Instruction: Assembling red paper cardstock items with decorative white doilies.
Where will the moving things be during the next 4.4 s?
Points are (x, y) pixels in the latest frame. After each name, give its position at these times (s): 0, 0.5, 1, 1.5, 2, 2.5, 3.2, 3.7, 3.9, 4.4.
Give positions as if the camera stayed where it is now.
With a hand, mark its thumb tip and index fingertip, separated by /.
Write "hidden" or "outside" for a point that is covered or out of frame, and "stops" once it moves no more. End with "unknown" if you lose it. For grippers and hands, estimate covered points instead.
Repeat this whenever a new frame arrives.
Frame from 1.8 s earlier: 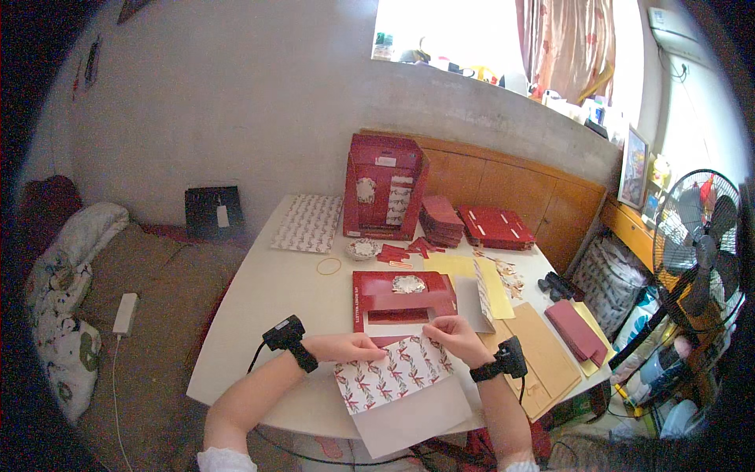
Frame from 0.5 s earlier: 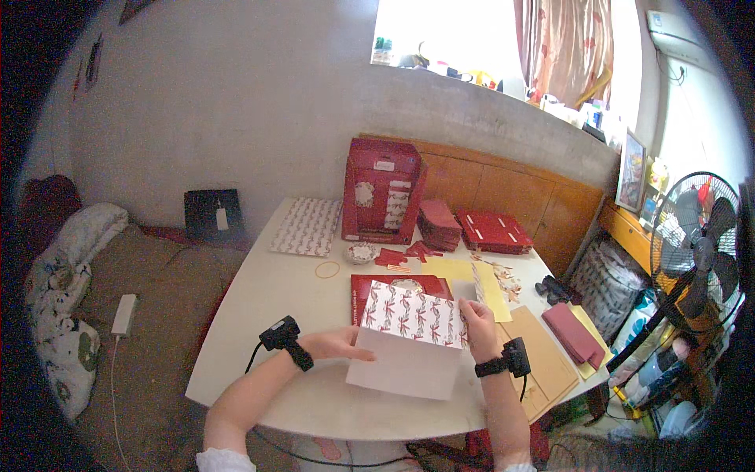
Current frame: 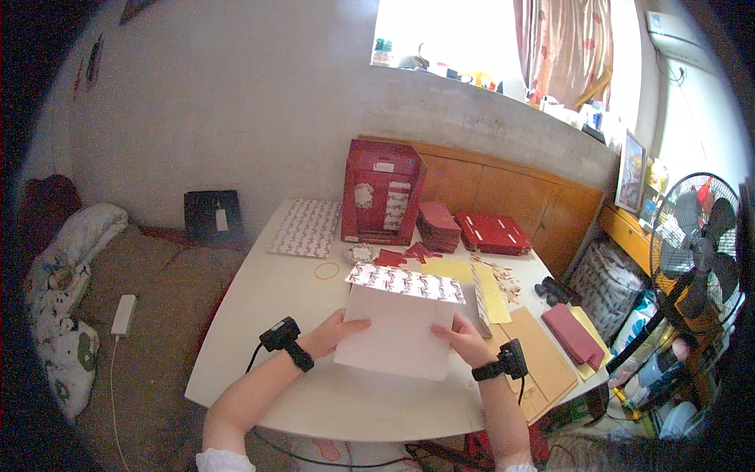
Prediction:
folded white card with red ribbon pattern: (399, 319) (402, 340) (395, 386) (386, 385) (390, 381) (383, 405) (383, 397) (402, 378) (405, 376) (418, 368)
left hand: (371, 322)/(375, 316) (363, 348)/(376, 328) (370, 339)/(391, 362) (382, 366)/(382, 380) (388, 372)/(390, 374) (397, 357)/(391, 376) (392, 365)/(383, 382) (387, 357)/(383, 376) (386, 356)/(382, 377) (380, 352)/(371, 382)
right hand: (437, 325)/(430, 315) (444, 340)/(433, 325) (441, 364)/(425, 351) (420, 356)/(404, 340) (428, 328)/(415, 337) (406, 356)/(400, 360) (410, 345)/(403, 351) (430, 330)/(424, 339) (432, 327)/(427, 336) (445, 320)/(440, 327)

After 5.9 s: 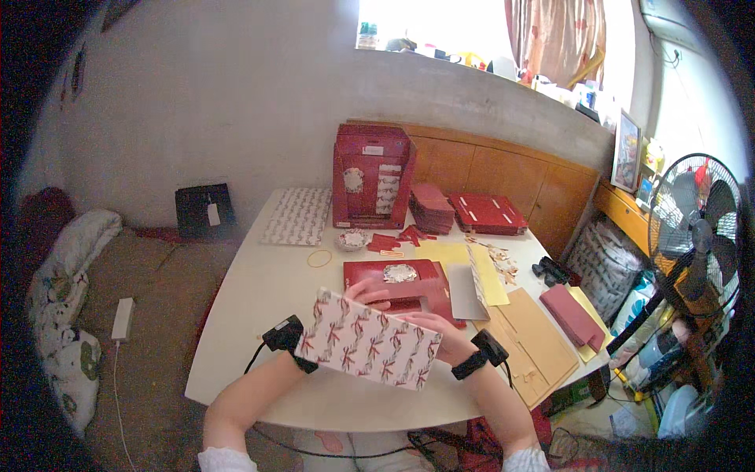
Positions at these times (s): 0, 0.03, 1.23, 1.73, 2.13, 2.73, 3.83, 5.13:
folded white card with red ribbon pattern: (370, 339) (370, 336) (373, 316) (396, 319) (378, 333) (385, 313) (371, 299) (333, 284)
folded white card with red ribbon pattern: (468, 288) (468, 288) (468, 288) (468, 288) (468, 288) (468, 288) (452, 256) (396, 291)
left hand: (352, 291)/(376, 283) (348, 289)/(374, 279) (380, 318)/(352, 282) (356, 297)/(372, 282) (381, 319)/(385, 308) (382, 325)/(385, 324) (368, 314)/(371, 310) (338, 291)/(350, 301)
right hand: (414, 316)/(396, 318) (412, 320)/(394, 321) (392, 336)/(398, 293) (398, 324)/(409, 296) (403, 320)/(391, 320) (482, 280)/(490, 275) (473, 282)/(475, 272) (411, 321)/(416, 303)

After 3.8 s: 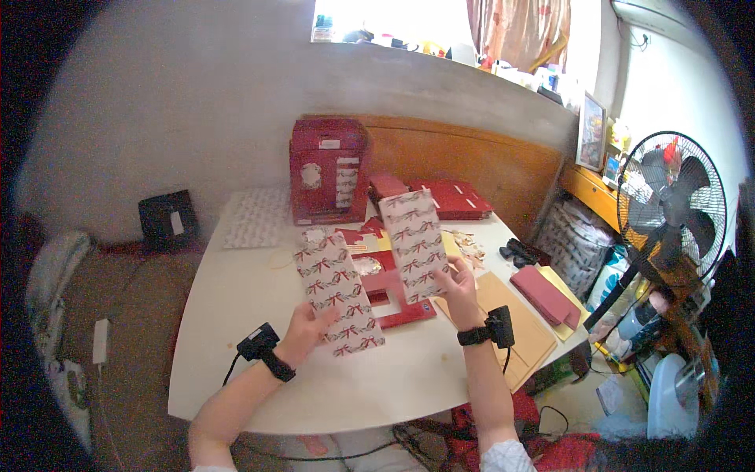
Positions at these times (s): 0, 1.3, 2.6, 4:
folded white card with red ribbon pattern: (337, 295) (297, 283) (348, 314) (354, 313)
folded white card with red ribbon pattern: (415, 244) (361, 284) hidden hidden
left hand: (336, 310)/(339, 306) (303, 290)/(316, 299) (340, 311)/(328, 293) (344, 313)/(348, 304)
right hand: (439, 269)/(441, 259) (381, 313)/(384, 295) (357, 337)/(349, 319) (365, 317)/(375, 303)

